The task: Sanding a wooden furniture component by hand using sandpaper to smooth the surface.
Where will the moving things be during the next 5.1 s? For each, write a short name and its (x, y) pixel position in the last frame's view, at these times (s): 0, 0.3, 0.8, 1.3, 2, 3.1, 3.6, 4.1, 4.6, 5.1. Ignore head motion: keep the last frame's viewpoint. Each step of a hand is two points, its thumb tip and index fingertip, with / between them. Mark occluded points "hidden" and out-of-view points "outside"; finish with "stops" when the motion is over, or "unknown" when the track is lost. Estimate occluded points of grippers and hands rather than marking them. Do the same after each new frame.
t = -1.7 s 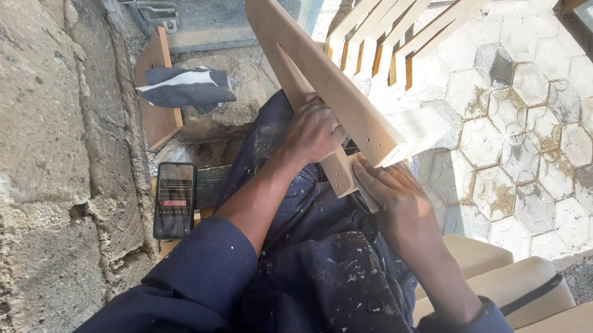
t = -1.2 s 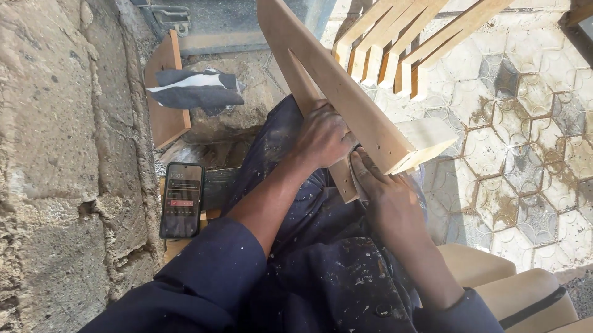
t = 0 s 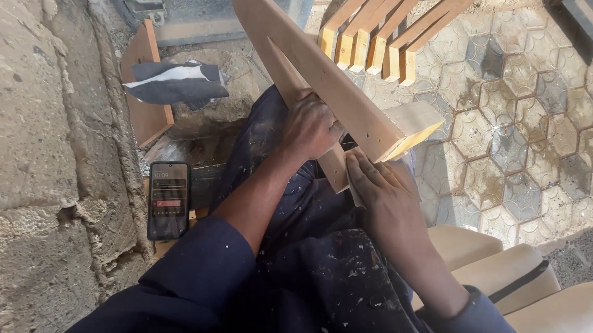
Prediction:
small folded piece of sandpaper: (356, 185) (364, 200) (375, 198) (378, 199) (387, 195) (385, 194) (386, 198) (376, 201) (378, 198) (375, 194)
left hand: (337, 118)/(336, 117) (337, 121)/(333, 118) (337, 120)/(334, 116) (339, 121)/(335, 120) (353, 169)/(345, 156) (354, 191)/(348, 151) (357, 202)/(352, 145) (368, 189)/(345, 165) (366, 187)/(344, 166) (359, 186)/(344, 166)
right hand: (359, 203)/(351, 154) (366, 208)/(357, 168) (384, 208)/(365, 169) (385, 213)/(370, 169) (399, 207)/(380, 164) (388, 207)/(383, 165) (377, 219)/(382, 170) (371, 226)/(364, 177) (380, 219)/(369, 179) (375, 212)/(365, 177)

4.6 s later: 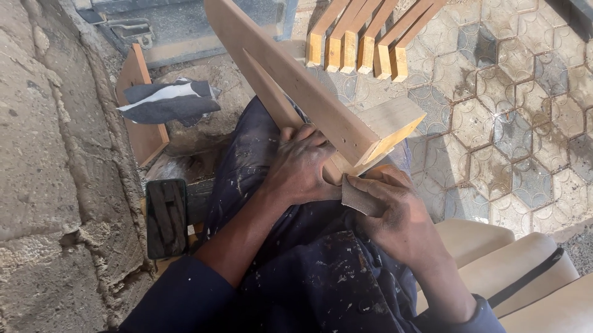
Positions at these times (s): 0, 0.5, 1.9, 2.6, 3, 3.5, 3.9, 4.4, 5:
small folded piece of sandpaper: (360, 196) (356, 192) (369, 206) (336, 196) (330, 193) (338, 201) (333, 196) (337, 192) (367, 188)
left hand: (349, 186)/(328, 168) (343, 186)/(328, 168) (356, 194)/(334, 149) (328, 175)/(328, 166) (329, 172)/(332, 154) (337, 180)/(330, 153) (334, 174)/(330, 152) (336, 178)/(325, 164) (351, 183)/(335, 157)
right hand: (364, 217)/(351, 178) (357, 211)/(345, 177) (357, 226)/(359, 187) (331, 214)/(336, 176) (327, 217)/(336, 171) (345, 230)/(339, 180) (339, 223)/(337, 175) (340, 222)/(337, 173) (368, 201)/(364, 160)

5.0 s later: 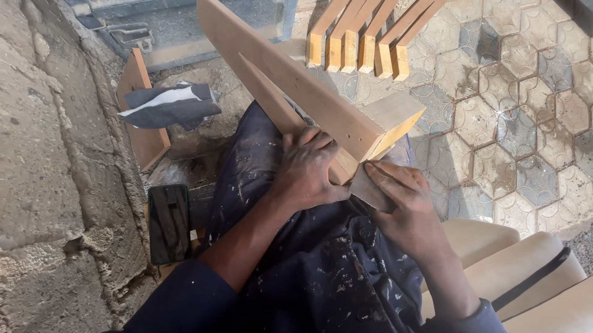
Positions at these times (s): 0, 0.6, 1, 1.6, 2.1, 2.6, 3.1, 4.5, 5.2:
small folded piece of sandpaper: (369, 191) (377, 185) (356, 187) (350, 194) (360, 188) (359, 193) (349, 185) stops
left hand: (353, 186)/(337, 160) (347, 184)/(331, 167) (345, 183)/(333, 169) (342, 178)/(330, 169) (345, 187)/(331, 169) (345, 187)/(332, 169) (354, 188)/(332, 167) (349, 185)/(330, 167) (347, 185)/(329, 168)
right hand: (370, 204)/(365, 163) (374, 188)/(365, 165) (357, 195)/(346, 172) (356, 204)/(339, 178) (359, 192)/(349, 176) (374, 222)/(352, 174) (356, 196)/(342, 169) (362, 200)/(344, 172) (366, 203)/(346, 177)

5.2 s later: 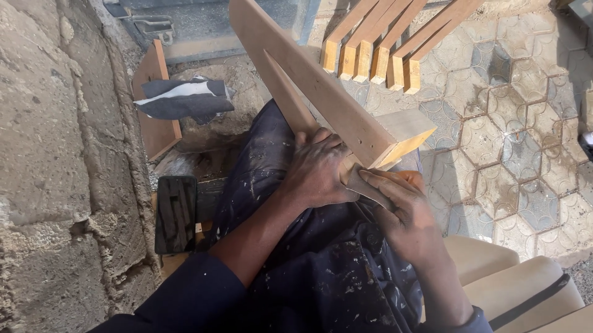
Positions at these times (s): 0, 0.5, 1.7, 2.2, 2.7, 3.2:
small folded piece of sandpaper: (366, 188) (365, 185) (373, 192) (377, 186) (359, 176) (372, 193)
left hand: (360, 187)/(343, 169) (361, 191)/(342, 172) (356, 187)/(342, 166) (354, 187)/(342, 165) (353, 186)/(341, 164) (346, 194)/(350, 156)
right hand: (379, 206)/(360, 179) (378, 205)/(358, 175) (391, 213)/(363, 179) (391, 207)/(367, 173) (370, 192)/(350, 165) (386, 224)/(368, 179)

